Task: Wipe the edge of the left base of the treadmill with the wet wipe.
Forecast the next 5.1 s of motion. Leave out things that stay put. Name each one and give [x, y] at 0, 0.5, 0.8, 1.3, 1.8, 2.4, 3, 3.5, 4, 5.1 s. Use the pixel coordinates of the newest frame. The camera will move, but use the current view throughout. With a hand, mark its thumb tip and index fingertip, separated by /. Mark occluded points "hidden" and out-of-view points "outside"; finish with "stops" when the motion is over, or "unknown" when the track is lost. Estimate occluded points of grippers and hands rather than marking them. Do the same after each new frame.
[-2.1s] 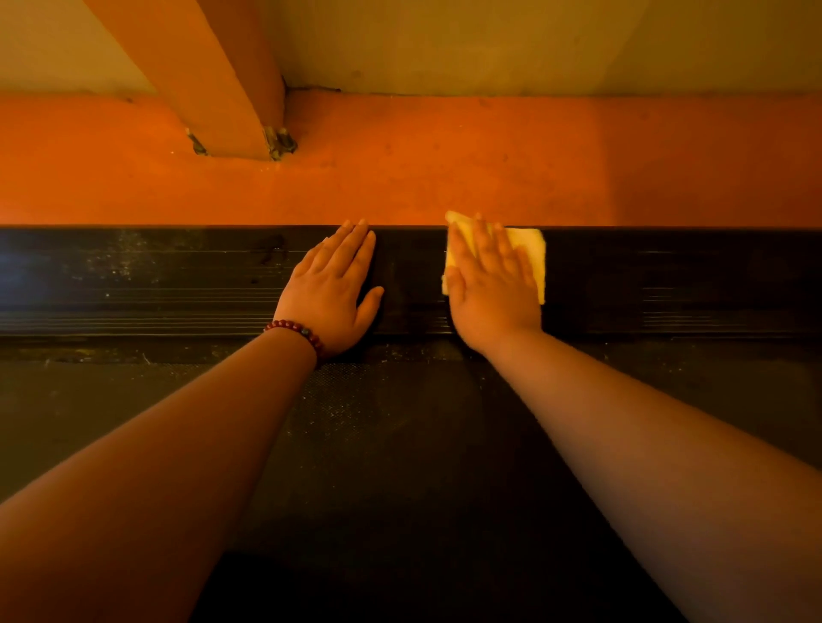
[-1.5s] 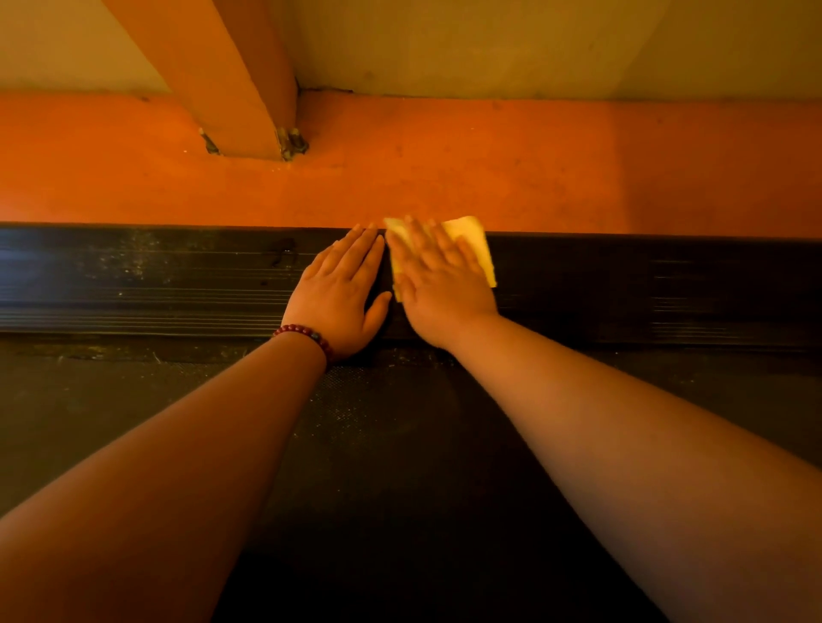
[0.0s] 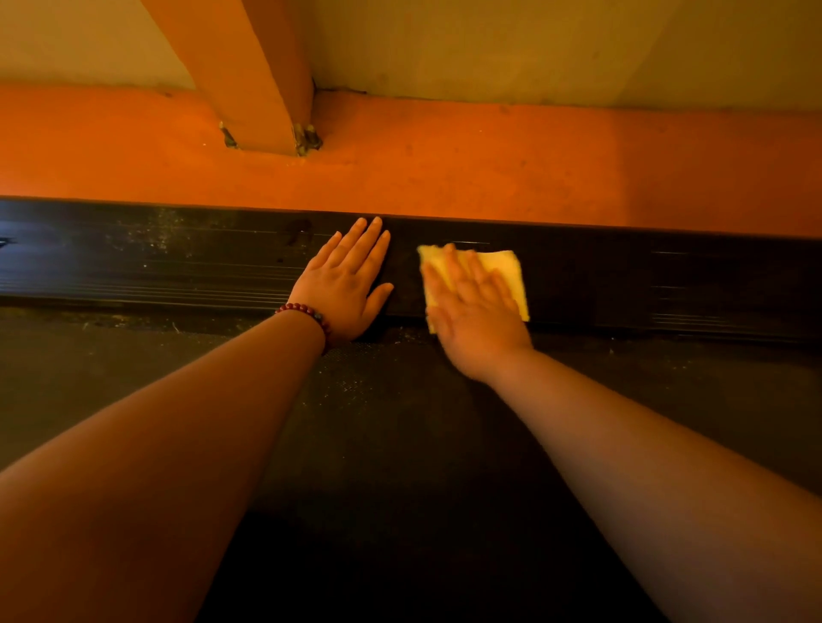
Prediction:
yellow wet wipe: [474, 286] [476, 286] [546, 266] [490, 249] [467, 236] [411, 243] [481, 265] [473, 284] [438, 276] [381, 268]
left hand: [390, 280]/[384, 225] [389, 279]/[384, 225] [383, 275]/[377, 218] [359, 259]/[348, 204] [358, 257]/[347, 205] [360, 259]/[347, 210] [359, 259]/[347, 205] [358, 260]/[346, 206] [355, 260]/[347, 204] [323, 260]/[322, 207]
right hand: [434, 296]/[432, 249] [438, 294]/[434, 249] [502, 262]/[518, 222] [447, 249]/[458, 208] [424, 241]/[433, 197] [372, 252]/[369, 208] [441, 267]/[454, 224] [431, 285]/[451, 242] [393, 277]/[416, 231] [341, 282]/[344, 233]

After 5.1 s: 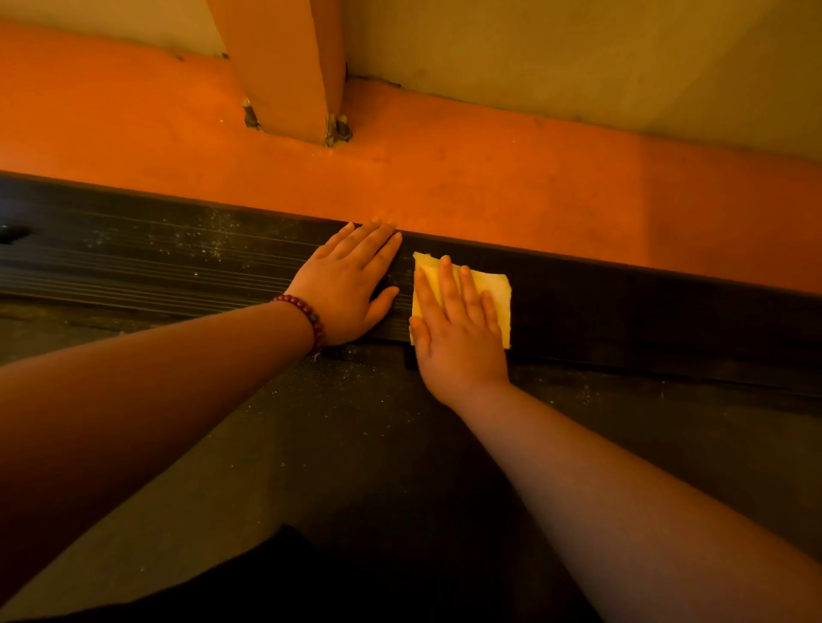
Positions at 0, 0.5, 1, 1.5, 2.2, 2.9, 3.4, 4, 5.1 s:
yellow wet wipe: [461, 302] [461, 306] [452, 307] [435, 295] [495, 270] [433, 294] [435, 311] [483, 313] [416, 300]
left hand: [397, 286]/[396, 228] [397, 286]/[396, 227] [394, 280]/[397, 223] [371, 280]/[363, 227] [368, 279]/[366, 220] [365, 280]/[363, 221] [364, 284]/[362, 224] [359, 295]/[353, 231] [348, 296]/[341, 234]
right hand: [417, 312]/[424, 261] [418, 316]/[423, 264] [407, 318]/[408, 267] [392, 309]/[390, 257] [449, 264]/[467, 222] [390, 304]/[393, 254] [389, 323]/[394, 271] [440, 313]/[450, 266] [371, 310]/[376, 258]

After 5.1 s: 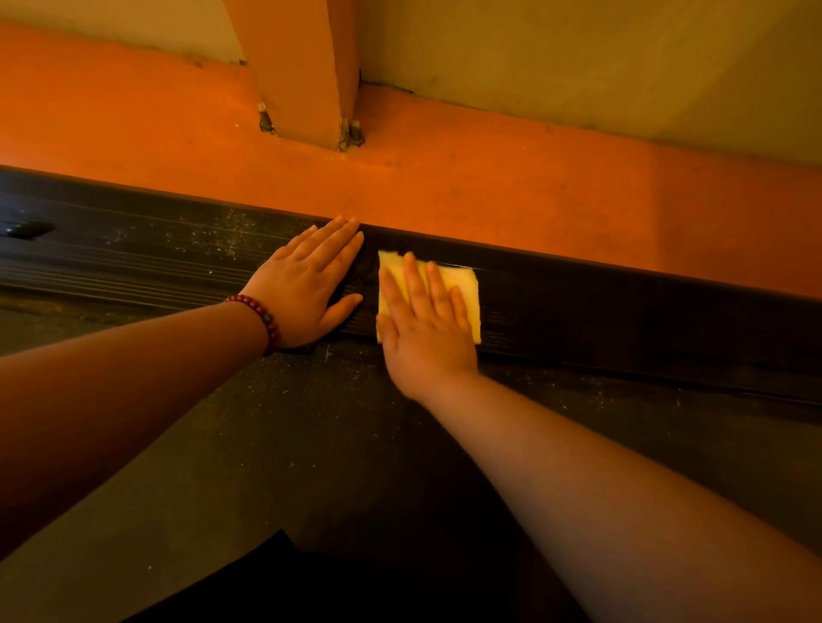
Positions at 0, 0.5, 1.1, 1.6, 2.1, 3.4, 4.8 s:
yellow wet wipe: [429, 301] [484, 308] [486, 307] [471, 302] [416, 275] [408, 287] [366, 300]
left hand: [361, 295]/[355, 235] [361, 295]/[355, 231] [346, 291]/[343, 233] [345, 291]/[345, 234] [341, 289]/[340, 227] [340, 289]/[341, 224] [301, 277]/[306, 219]
right hand: [383, 310]/[390, 259] [438, 309]/[454, 262] [441, 299]/[470, 257] [423, 295]/[449, 250] [367, 293]/[381, 241] [365, 305]/[377, 253] [315, 327]/[323, 270]

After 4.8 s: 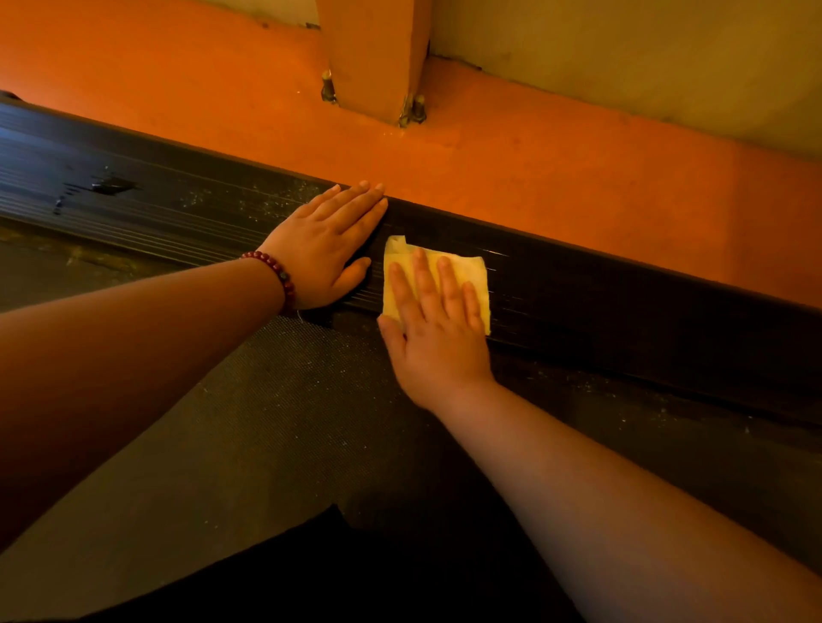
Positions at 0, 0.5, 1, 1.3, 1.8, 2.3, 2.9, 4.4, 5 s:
yellow wet wipe: [437, 289] [440, 282] [492, 258] [437, 267] [439, 288] [431, 276] [440, 240] [353, 222] [358, 248]
left hand: [372, 259]/[379, 199] [369, 251]/[374, 203] [367, 245]/[376, 204] [366, 243]/[378, 194] [366, 239]/[379, 197] [369, 239]/[378, 195] [358, 259]/[337, 206] [273, 222]/[272, 165] [263, 215]/[267, 166]
right hand: [383, 311]/[396, 254] [403, 297]/[405, 244] [447, 271]/[462, 222] [397, 285]/[402, 234] [385, 313]/[403, 258] [380, 302]/[390, 246] [382, 272]/[398, 212] [299, 235]/[320, 185] [304, 261]/[324, 211]

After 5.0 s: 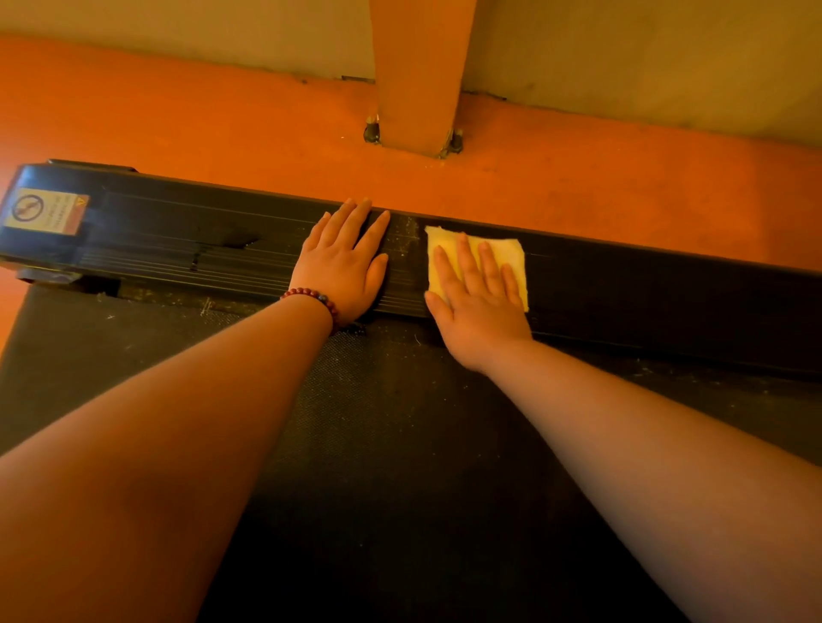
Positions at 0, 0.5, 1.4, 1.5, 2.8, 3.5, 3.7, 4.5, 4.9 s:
yellow wet wipe: [477, 271] [464, 289] [540, 305] [551, 306] [485, 293] [434, 281] [494, 258] [424, 276] [417, 282]
left hand: [385, 251]/[380, 208] [386, 252]/[381, 208] [387, 253]/[382, 208] [388, 254]/[383, 209] [387, 253]/[382, 210] [364, 245]/[355, 198] [364, 245]/[358, 201] [352, 254]/[345, 204] [345, 249]/[345, 205]
right hand: [430, 288]/[439, 241] [429, 301]/[430, 256] [512, 312]/[517, 268] [528, 310]/[538, 269] [469, 305]/[476, 250] [432, 292]/[414, 245] [481, 278]/[485, 217] [416, 298]/[403, 254] [407, 300]/[399, 267]

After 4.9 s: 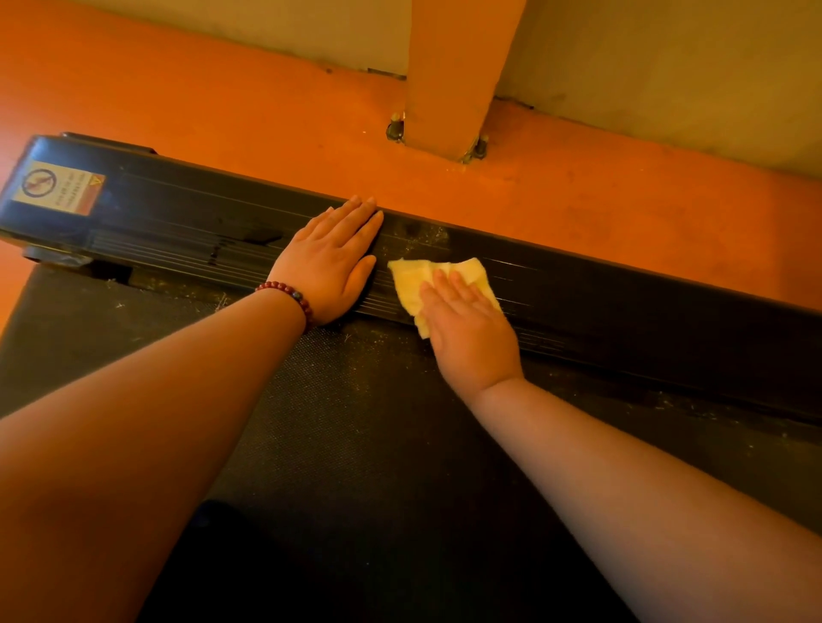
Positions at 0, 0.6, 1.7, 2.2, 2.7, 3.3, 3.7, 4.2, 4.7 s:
yellow wet wipe: [444, 295] [475, 256] [427, 284] [456, 271] [442, 272] [425, 246] [442, 235] [409, 241] [374, 232]
left hand: [375, 256]/[377, 209] [374, 256]/[377, 209] [372, 249]/[375, 206] [337, 237]/[342, 191] [332, 234]/[339, 192] [333, 231]/[340, 191] [335, 231]/[341, 188] [338, 227]/[339, 183] [298, 224]/[264, 174]
right hand: [434, 314]/[427, 278] [467, 264]/[456, 223] [417, 292]/[405, 254] [445, 282]/[447, 241] [422, 278]/[434, 241] [402, 252]/[416, 217] [419, 235]/[429, 206] [399, 256]/[391, 212] [351, 248]/[349, 205]

